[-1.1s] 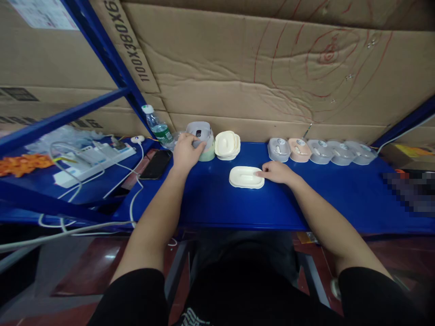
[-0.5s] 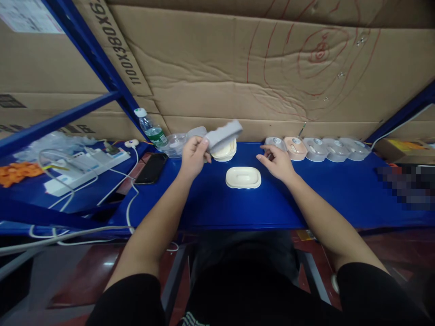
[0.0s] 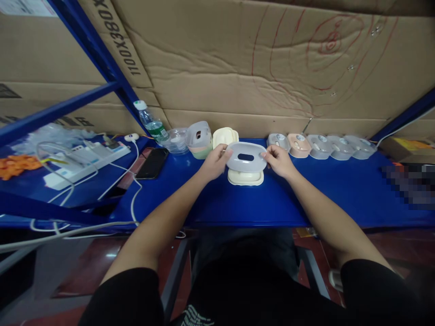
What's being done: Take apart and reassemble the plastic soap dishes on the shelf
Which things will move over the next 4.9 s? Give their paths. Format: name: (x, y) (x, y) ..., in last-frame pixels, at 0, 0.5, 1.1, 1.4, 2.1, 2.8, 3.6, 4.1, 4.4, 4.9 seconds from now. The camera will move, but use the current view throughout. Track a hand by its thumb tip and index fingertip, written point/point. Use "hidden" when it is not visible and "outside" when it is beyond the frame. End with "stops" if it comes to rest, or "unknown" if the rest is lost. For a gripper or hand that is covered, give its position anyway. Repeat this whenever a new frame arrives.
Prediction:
cream soap dish base: (245, 177) (245, 177) (245, 177) (245, 177) (245, 177) (245, 177) (249, 177) (248, 177) (251, 169) (255, 150)
grey slotted soap dish insert: (246, 158) (246, 169) (245, 173) (245, 173) (245, 173) (245, 173) (248, 173) (248, 174) (251, 166) (255, 148)
clear soap dish lid: (177, 139) (177, 139) (177, 139) (177, 139) (176, 106) (246, 166) (249, 170) (248, 170) (251, 162) (255, 145)
left hand: (232, 147)/(231, 154) (236, 167)/(223, 176) (200, 135)/(199, 140) (181, 145)/(176, 142) (167, 122)/(172, 122) (234, 154)/(233, 160) (242, 163)/(230, 175) (240, 162)/(232, 174) (240, 161)/(235, 173) (234, 158)/(230, 150)
right hand: (259, 153)/(268, 157) (257, 162)/(265, 170) (254, 167)/(265, 172) (254, 167)/(266, 172) (254, 167)/(263, 170) (255, 160)/(266, 170) (258, 154)/(261, 161) (252, 168)/(246, 153) (251, 165)/(248, 157) (257, 160)/(253, 152)

